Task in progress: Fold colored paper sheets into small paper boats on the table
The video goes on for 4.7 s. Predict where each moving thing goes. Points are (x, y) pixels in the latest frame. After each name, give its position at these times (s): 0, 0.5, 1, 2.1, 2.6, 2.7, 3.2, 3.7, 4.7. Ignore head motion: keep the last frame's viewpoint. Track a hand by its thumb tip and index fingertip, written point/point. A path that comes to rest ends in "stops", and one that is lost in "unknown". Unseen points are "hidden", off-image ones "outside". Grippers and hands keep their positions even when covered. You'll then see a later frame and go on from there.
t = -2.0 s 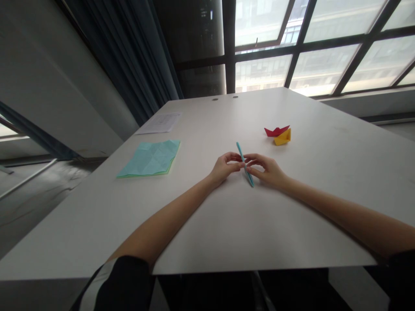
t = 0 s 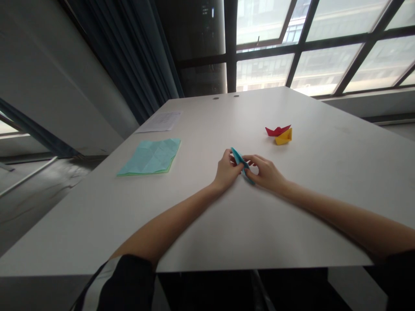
left hand: (242, 165)/(238, 157) (239, 166)/(238, 155) (233, 161)/(238, 158) (243, 175)/(241, 160) (246, 177)/(239, 158) (246, 177)/(239, 158) unknown
right hand: (247, 170)/(240, 160) (252, 162)/(245, 155) (248, 162)/(245, 156) (249, 171)/(242, 167) (248, 171)/(243, 168) (248, 171)/(243, 168) (249, 171)/(243, 168) (252, 165)/(244, 167) (249, 170)/(245, 167)

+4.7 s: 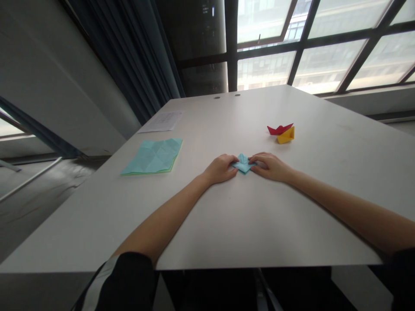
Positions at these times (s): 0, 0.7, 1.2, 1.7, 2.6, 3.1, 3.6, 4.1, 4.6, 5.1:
right hand: (252, 168)/(248, 165) (256, 162)/(249, 159) (253, 163)/(248, 163) (256, 163)/(248, 163) (260, 163)/(250, 158) (256, 161)/(255, 159) (257, 163)/(255, 162) (257, 168)/(252, 163) (257, 169)/(253, 166) (253, 168)/(250, 166)

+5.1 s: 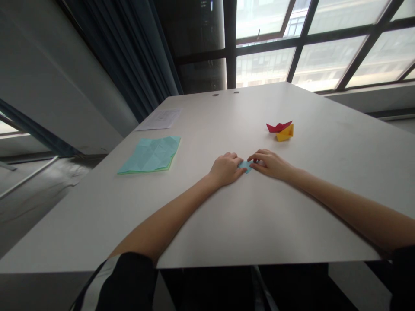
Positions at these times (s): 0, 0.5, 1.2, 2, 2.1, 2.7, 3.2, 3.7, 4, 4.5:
left hand: (246, 169)/(242, 165) (247, 170)/(234, 167) (239, 162)/(235, 152) (246, 157)/(241, 157) (245, 158)/(241, 157) (238, 160)/(243, 154) (238, 166)/(243, 166) (245, 167)/(238, 160) (244, 164)/(241, 157) (245, 156)/(245, 157)
right hand: (251, 165)/(248, 164) (251, 166)/(248, 164) (253, 163)/(255, 160) (246, 163)/(248, 160) (247, 162)/(248, 159) (253, 158)/(250, 153) (253, 164)/(248, 165) (248, 165)/(246, 158) (249, 163)/(247, 157) (251, 154)/(250, 153)

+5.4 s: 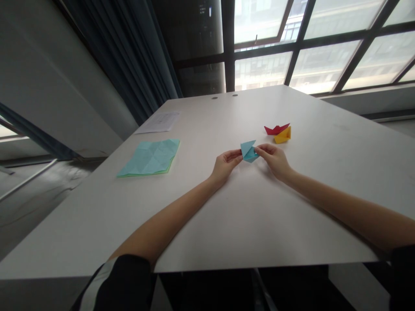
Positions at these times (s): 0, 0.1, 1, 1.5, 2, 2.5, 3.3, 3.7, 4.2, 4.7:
light blue folded paper boat: (249, 152) (249, 151) (241, 160) (247, 166) (248, 166) (250, 165) (248, 165) (244, 156) (243, 163) (244, 165)
left hand: (245, 157)/(243, 152) (245, 158)/(242, 152) (244, 158)/(237, 152) (249, 162)/(244, 161) (250, 165)/(246, 168) (251, 165)/(246, 168) (249, 162)/(245, 168) (244, 157)/(242, 163) (240, 163)/(240, 160) (243, 167)/(238, 162)
right hand: (255, 149)/(255, 151) (254, 150)/(254, 152) (247, 159)/(248, 161) (250, 155)/(250, 155) (249, 157)/(249, 156) (254, 151)/(255, 156) (250, 155)/(250, 155) (249, 155)/(249, 157) (247, 161)/(247, 162) (243, 164)/(243, 162)

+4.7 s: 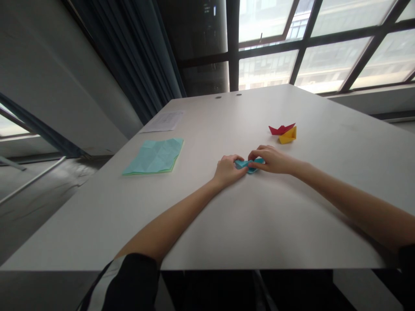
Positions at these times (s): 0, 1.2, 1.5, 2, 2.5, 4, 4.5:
light blue folded paper boat: (250, 165) (248, 163) (246, 163) (248, 161) (304, 147) (321, 130) (322, 128)
right hand: (249, 165)/(249, 163) (253, 165)/(246, 160) (251, 167)/(244, 157) (252, 160)/(250, 160) (309, 143)/(305, 143) (274, 143)/(269, 131) (281, 137)/(279, 134)

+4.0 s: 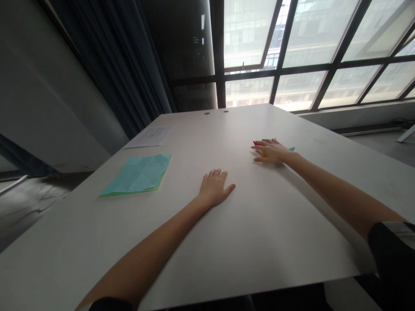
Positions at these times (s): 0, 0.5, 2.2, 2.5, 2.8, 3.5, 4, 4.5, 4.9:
light blue creased paper sheet: (139, 174) (139, 174) hidden (136, 162) (171, 143) (220, 175) (234, 176) (231, 171) (232, 171)
red paper boat: (258, 143) (261, 143) (278, 141) stops
right hand: (255, 160)/(251, 148) (262, 153)/(261, 151) (245, 173)/(239, 167) (245, 173)/(239, 167) (245, 173)/(240, 166) (245, 170)/(244, 169) (253, 169)/(247, 159) (252, 167)/(249, 156) (253, 167)/(251, 156)

